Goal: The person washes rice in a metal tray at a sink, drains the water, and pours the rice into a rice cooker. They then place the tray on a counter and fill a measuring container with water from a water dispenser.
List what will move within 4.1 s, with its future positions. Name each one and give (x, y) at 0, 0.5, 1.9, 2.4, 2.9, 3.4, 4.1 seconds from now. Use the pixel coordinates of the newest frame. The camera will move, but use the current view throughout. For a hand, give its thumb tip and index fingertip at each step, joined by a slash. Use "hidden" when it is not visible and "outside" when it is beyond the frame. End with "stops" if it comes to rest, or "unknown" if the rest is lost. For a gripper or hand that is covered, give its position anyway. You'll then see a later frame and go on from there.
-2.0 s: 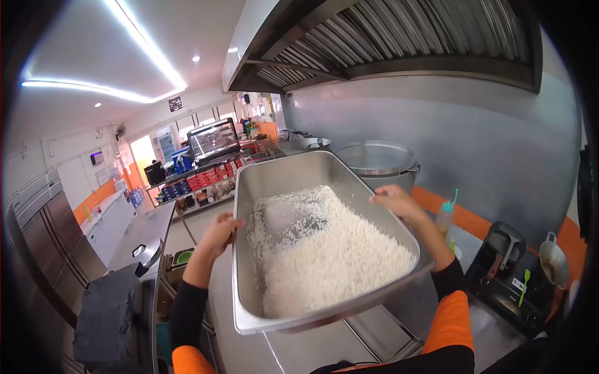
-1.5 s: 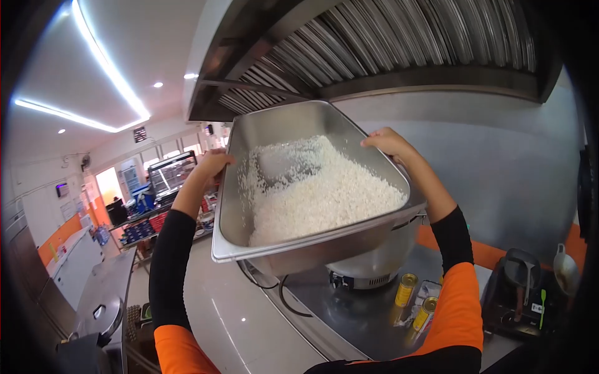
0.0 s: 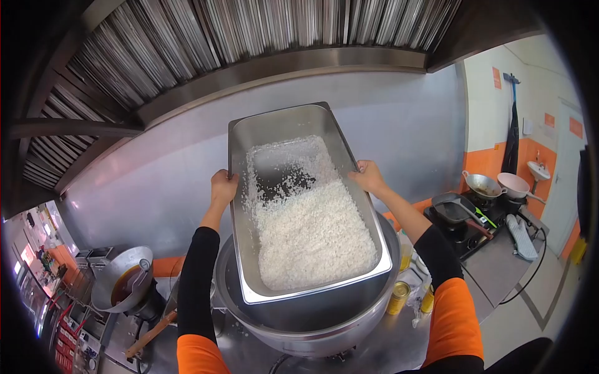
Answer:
rectangular stainless steel tray: (302, 204) (299, 200) (302, 205) (306, 221) (300, 222) (296, 219) (293, 221)
left hand: (237, 174)/(230, 181) (239, 174)/(233, 179) (231, 190)/(224, 194) (221, 232)/(213, 235) (223, 235)/(218, 229) (226, 239)/(221, 231) (230, 239)/(225, 230)
right hand: (350, 175)/(353, 175) (346, 173)/(348, 171) (363, 173)/(374, 181) (385, 210)/(395, 209) (267, 172)/(268, 154) (224, 170)/(222, 159) (268, 237)/(265, 229)

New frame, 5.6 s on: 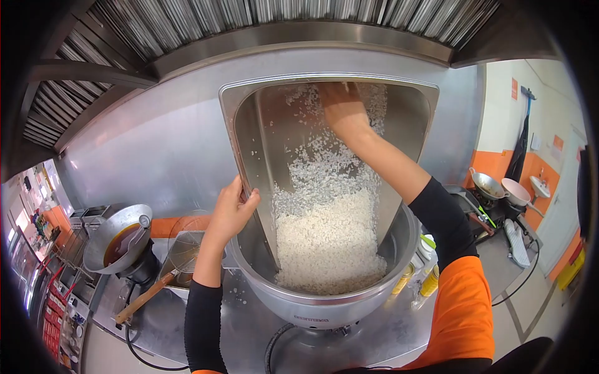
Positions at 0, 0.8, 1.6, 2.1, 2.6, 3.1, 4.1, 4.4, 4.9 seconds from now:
rectangular stainless steel tray: (328, 168) (325, 168) (319, 166) (316, 165) stops
left hand: (256, 191)/(251, 183) (261, 200)/(257, 182) (264, 209)/(261, 181) stops
right hand: (329, 100)/(321, 79) (349, 203)/(350, 198) (349, 114)/(350, 110) (328, 186)/(326, 182) (315, 196)/(315, 194) (287, 153)/(288, 140) (329, 256)/(331, 243) (332, 261)/(324, 247) (350, 220)/(342, 206)

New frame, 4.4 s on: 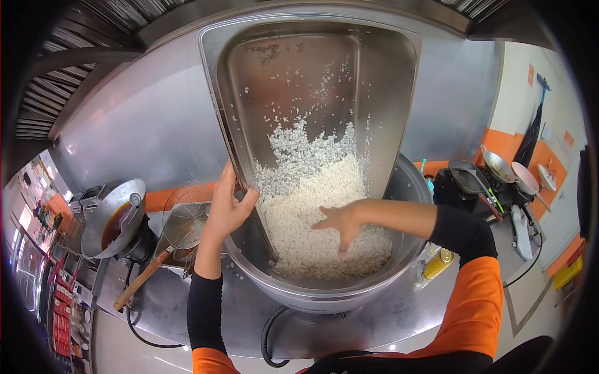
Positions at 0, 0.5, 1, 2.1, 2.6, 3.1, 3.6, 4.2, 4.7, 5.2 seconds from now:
rectangular stainless steel tray: (311, 133) (312, 133) (314, 131) (363, 70) (390, 38) (377, 30) (439, 26) (457, 47) hidden hidden
left hand: (252, 188)/(247, 155) (252, 188)/(248, 157) (252, 188)/(245, 155) (191, 130)/(205, 147) (157, 112)/(175, 116) (159, 81)/(173, 97) (110, 89)/(146, 101) (89, 106)/(130, 122) unknown
right hand: (332, 242)/(323, 226) (354, 199)/(346, 181) (396, 100)/(400, 107) (474, 84)/(478, 119) (512, 84)/(501, 112) (503, 55)/(498, 87) (533, 73)/(523, 107) (550, 102)/(534, 143) (563, 244)/(559, 231) (512, 329)/(512, 302)

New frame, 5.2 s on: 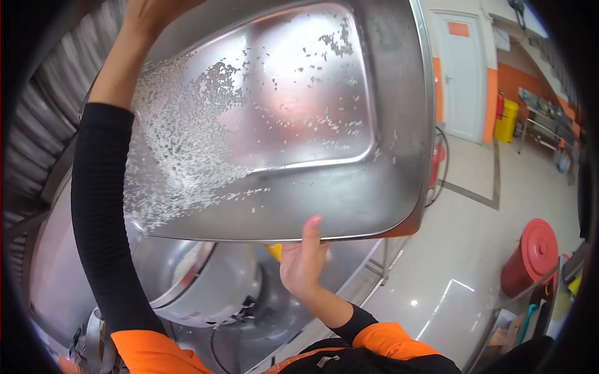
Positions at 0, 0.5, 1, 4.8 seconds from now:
rectangular stainless steel tray: (271, 122) (297, 114) (456, 223) hidden
left hand: outside (344, 1)/outside (437, 151)/(424, 142) unknown
right hand: (323, 217)/(313, 200) (393, 253)/(356, 235) (473, 252)/(457, 259) unknown

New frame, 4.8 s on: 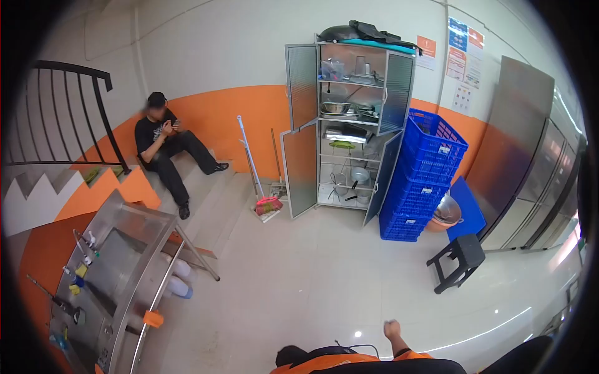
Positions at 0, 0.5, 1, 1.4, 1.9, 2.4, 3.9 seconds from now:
left hand: outside (256, 277)/(255, 279) (310, 210)/(312, 214) (321, 196)/(320, 200) (325, 206)/(323, 210) (349, 210)/(347, 214) (483, 247)/(483, 256)
right hand: (386, 322)/(388, 325) (352, 257)/(356, 259) (365, 169)/(369, 167) (369, 128)/(370, 133) (371, 223)/(373, 231) (343, 265)/(344, 272) (498, 220)/(501, 220)

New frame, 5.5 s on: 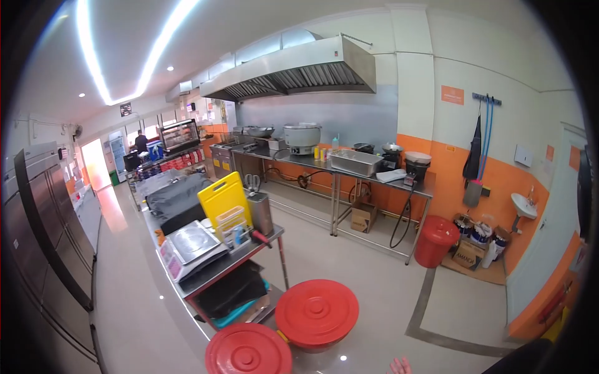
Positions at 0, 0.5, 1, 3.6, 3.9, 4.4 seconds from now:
rectangular stainless steel tray: (355, 162) (355, 162) (355, 162) (270, 164) (243, 160) (221, 154)
left hand: outside (427, 297)/(436, 282) (341, 261)/(334, 265) (257, 171)/(256, 173) (235, 174)/(233, 176) (212, 159)/(208, 161)
right hand: outside/(403, 362) (439, 266)/(429, 266) (386, 198)/(382, 200) (294, 158)/(294, 158) (263, 149)/(263, 149) (243, 149)/(244, 148)

